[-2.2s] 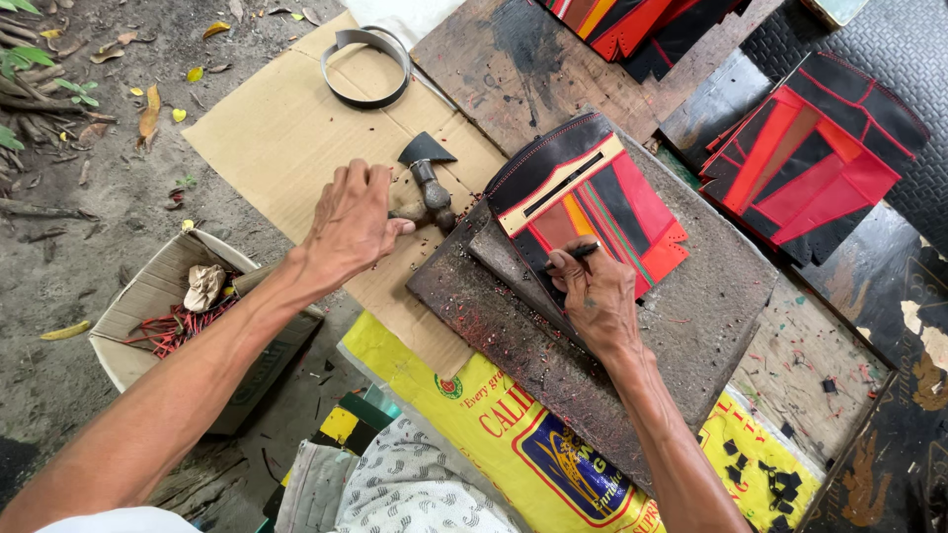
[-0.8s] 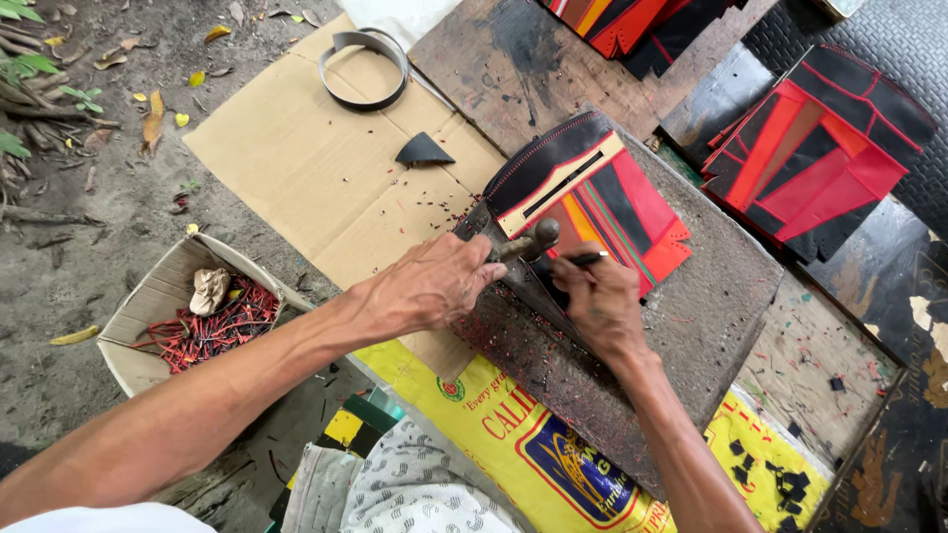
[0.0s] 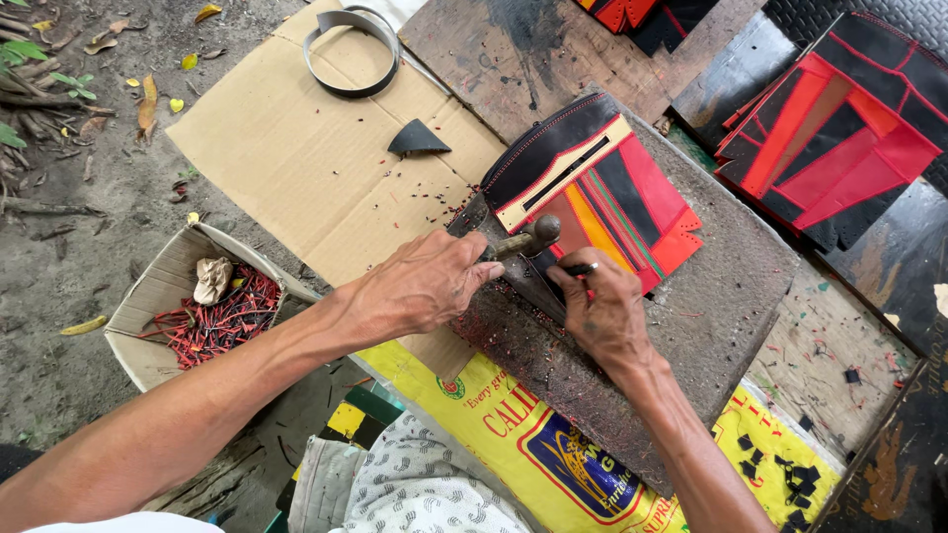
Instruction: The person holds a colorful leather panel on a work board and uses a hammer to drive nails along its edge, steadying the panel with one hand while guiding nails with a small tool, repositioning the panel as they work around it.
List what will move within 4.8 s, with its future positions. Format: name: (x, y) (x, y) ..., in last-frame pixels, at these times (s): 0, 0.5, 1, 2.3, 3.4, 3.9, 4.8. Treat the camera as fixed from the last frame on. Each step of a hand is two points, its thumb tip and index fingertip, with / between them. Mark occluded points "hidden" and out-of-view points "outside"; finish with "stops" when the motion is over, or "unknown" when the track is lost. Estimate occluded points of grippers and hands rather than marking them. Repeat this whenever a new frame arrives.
ball-peen hammer: (504, 249) (504, 240) (498, 246) (572, 222) (533, 205) (627, 199) (501, 256)
small black metal punch: (575, 271) (601, 245) (601, 254) (574, 242) (574, 244) (593, 247) (629, 252)
left hand: (494, 270)/(466, 265) (499, 259)/(469, 256) (492, 265)/(463, 258) (561, 257)/(528, 233) (521, 242)/(484, 231) (587, 241)/(552, 223) (483, 280)/(458, 265)
right hand: (553, 268)/(565, 266) (586, 237)/(580, 241) (589, 247)/(584, 251) (556, 246)/(559, 237) (554, 246)/(561, 245) (558, 254)/(559, 249) (617, 246)/(610, 250)

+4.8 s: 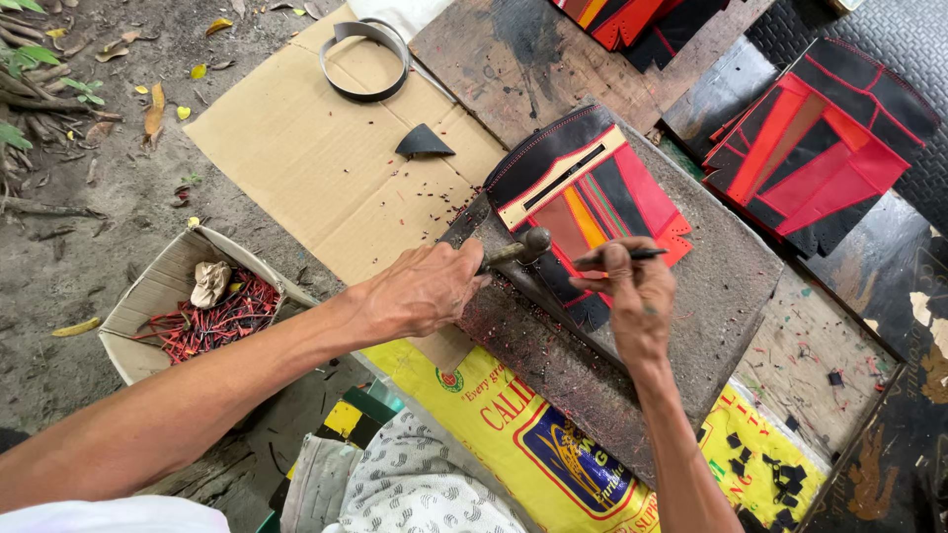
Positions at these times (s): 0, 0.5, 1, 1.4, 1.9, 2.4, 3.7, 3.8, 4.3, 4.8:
ball-peen hammer: (499, 258) (516, 210) (562, 235) (622, 213) (577, 254) (536, 231) (576, 233) (614, 204) (654, 189) (392, 213)
small black metal punch: (622, 256) (583, 256) (578, 258) (580, 258) (583, 257) (586, 257) (573, 260) (574, 263) (575, 278) (576, 295)
left hand: (482, 280)/(458, 266) (502, 244)/(461, 237) (539, 274)/(507, 265) (574, 251)/(539, 230) (553, 260)/(535, 248) (518, 261)/(485, 244) (564, 260)/(529, 246) (574, 248)/(538, 235) (612, 249)/(572, 231) (389, 225)/(376, 214)
right hand: (611, 250)/(604, 254) (566, 257)/(568, 259) (561, 261)/(563, 259) (563, 259)/(558, 258) (553, 257)/(559, 257) (570, 259)/(568, 261) (557, 263)/(558, 260) (559, 263)/(565, 264) (558, 270)/(564, 266) (557, 300)/(548, 310)

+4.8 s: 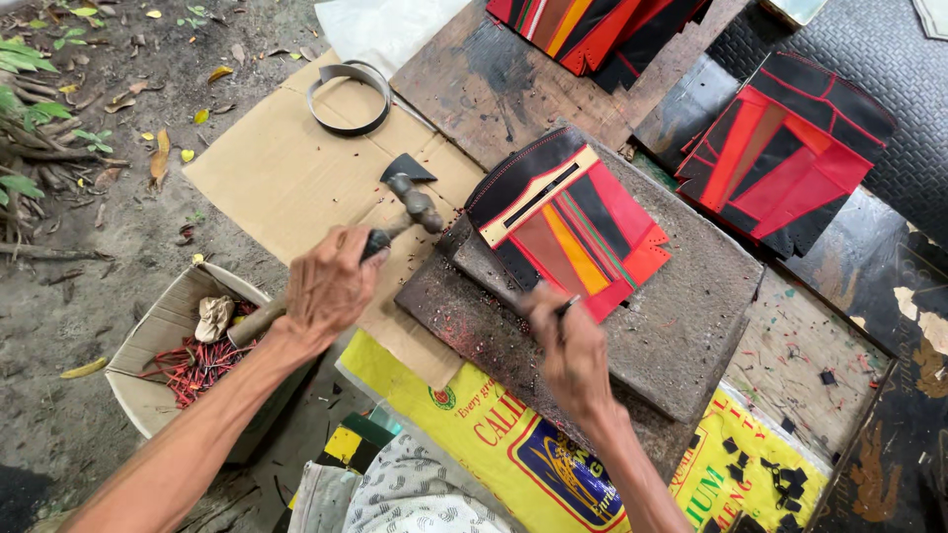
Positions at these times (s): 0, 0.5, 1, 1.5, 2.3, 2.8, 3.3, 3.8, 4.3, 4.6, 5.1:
ball-peen hammer: (381, 238) (355, 254) (355, 254) (355, 254) (355, 254) (355, 254) (355, 254) (355, 254) (386, 225) (408, 213) (482, 185)
small black metal punch: (564, 308) (686, 270) (672, 349) (640, 339) (657, 352) (599, 273) (538, 245) (529, 239) (525, 241) (519, 241) (518, 233)
colorful striped leather panel with cream zipper slot: (570, 231) (570, 240) (580, 251) (583, 231) (586, 238) (588, 231) stops
left hand: (380, 250)/(367, 241) (498, 217)/(489, 183) (493, 229)/(504, 202) (520, 203)/(515, 184) (514, 225)/(504, 206) (514, 227)/(504, 210) (516, 229)/(507, 211) (430, 219)/(412, 199) (401, 240)/(379, 234) (427, 241)/(408, 242) (501, 219)/(467, 212)
right hand: (545, 314)/(538, 325) (674, 261)/(658, 266) (671, 336)/(654, 328) (639, 328)/(618, 323) (664, 340)/(644, 340) (601, 268)/(593, 265) (527, 239)/(528, 243) (519, 234)/(523, 241) (512, 238)/(518, 241) (503, 238)/(511, 239) (506, 233)/(514, 235)

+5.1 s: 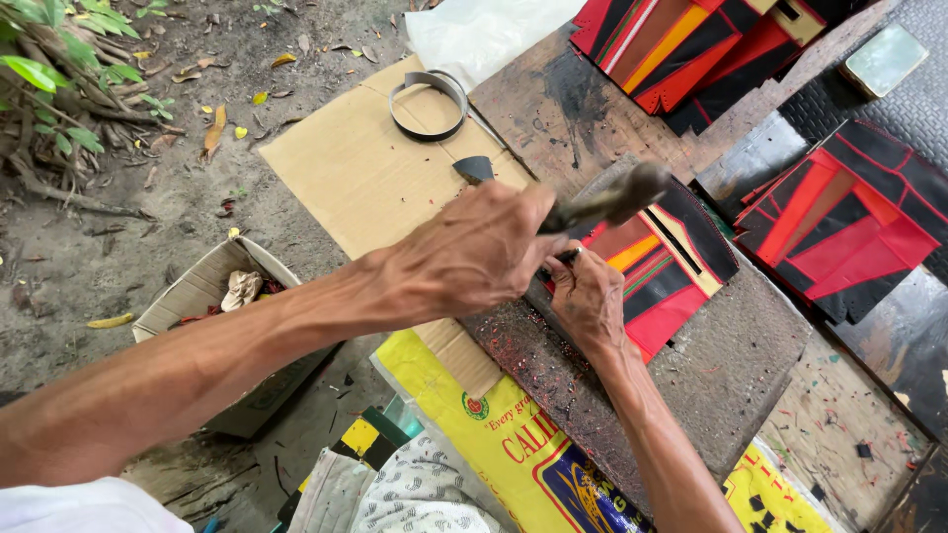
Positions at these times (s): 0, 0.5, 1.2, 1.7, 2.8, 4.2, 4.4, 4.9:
ball-peen hammer: (575, 212) (647, 160) (547, 228) (564, 238) (635, 176) (526, 212) (527, 206) (511, 186)
small black metal punch: (564, 258) (571, 259) (580, 261) stops
left hand: (565, 244)/(531, 231) (594, 223)/(573, 210) (529, 258)/(497, 241) (545, 272)/(509, 251) (598, 238)/(565, 232) (528, 257)/(509, 227) (529, 250)/(510, 220) (528, 220)/(487, 214)
right hand: (553, 256)/(559, 259) (565, 263)/(565, 266) (563, 258)/(569, 263) (557, 265)/(564, 264) (557, 268)/(563, 267) (571, 261)/(567, 267) stops

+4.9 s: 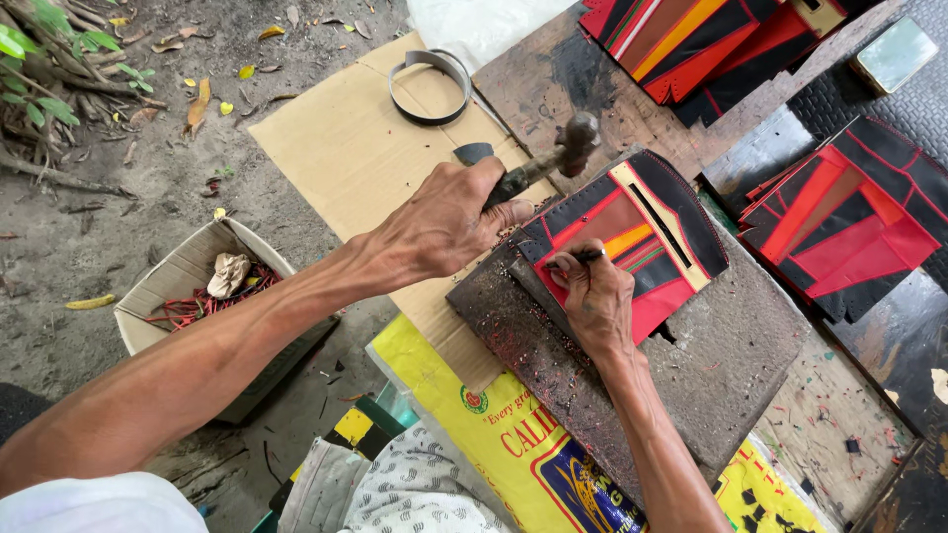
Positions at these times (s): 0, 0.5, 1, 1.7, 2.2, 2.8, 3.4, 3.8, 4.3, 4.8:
ball-peen hammer: (521, 178) (569, 228) (652, 168) (545, 231) (565, 232) (658, 156) (543, 233) (546, 237) (588, 239) (573, 226)
left hand: (533, 211)/(490, 204) (557, 257)/(516, 247) (606, 226)/(570, 207) (530, 257)/(492, 243) (551, 262)/(509, 243) (621, 221)/(588, 208) (532, 259)/(489, 250) (533, 263)/(488, 252) (574, 268)/(530, 257) (561, 260)/(519, 246)
right hand: (566, 253)/(564, 257) (554, 254)/(549, 250) (548, 254)/(557, 254) (566, 254)/(565, 253) (557, 258)/(559, 260) (564, 262)/(562, 256) (571, 258)/(569, 256) (569, 262)/(568, 259) (563, 268)/(558, 267) (552, 267)/(566, 266)

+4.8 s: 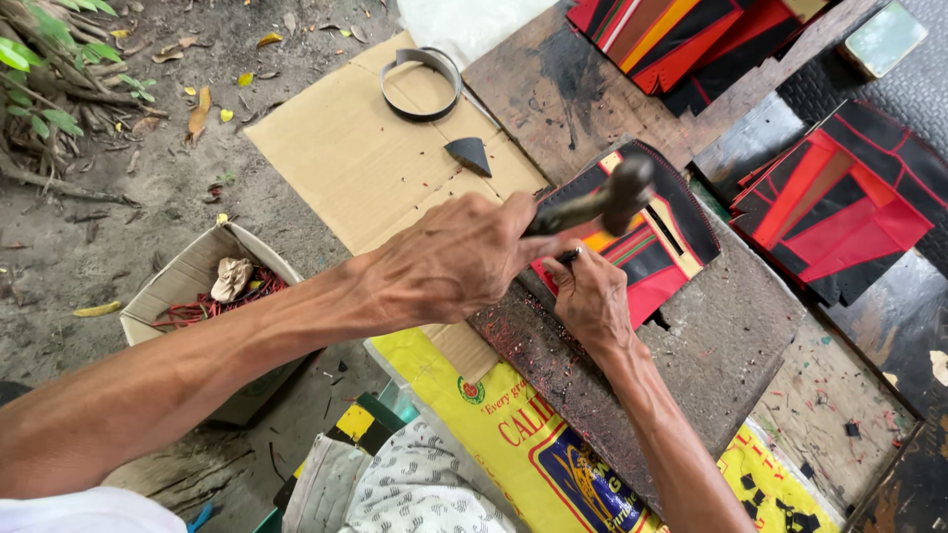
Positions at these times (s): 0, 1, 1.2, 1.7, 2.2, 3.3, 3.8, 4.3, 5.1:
ball-peen hammer: (563, 215) (497, 176) (493, 188) (504, 190) (499, 186) (571, 183) (523, 220) (525, 221) (604, 185)
small black metal punch: (566, 258) (580, 257) (572, 255) (628, 259) (578, 250) (556, 243) (563, 244) (574, 246) (567, 250)
colorful striped leather panel with cream zipper slot: (622, 241) (603, 229) (599, 222) (598, 228) (599, 221) stops
left hand: (552, 248)/(512, 236) (518, 232)/(491, 203) (516, 241)/(487, 209) (523, 245)/(490, 213) (523, 216)/(483, 199) (549, 227)/(515, 215) (510, 250)/(471, 240) (516, 254)/(478, 241) (568, 223)/(529, 213)
right hand: (548, 259)/(561, 258) (570, 250)/(568, 258) (556, 245)/(556, 252) (626, 251)/(612, 257) (558, 249)/(559, 253) (541, 248)/(543, 240) (547, 243)/(557, 244) (561, 246)/(561, 234) (552, 250)/(552, 249)

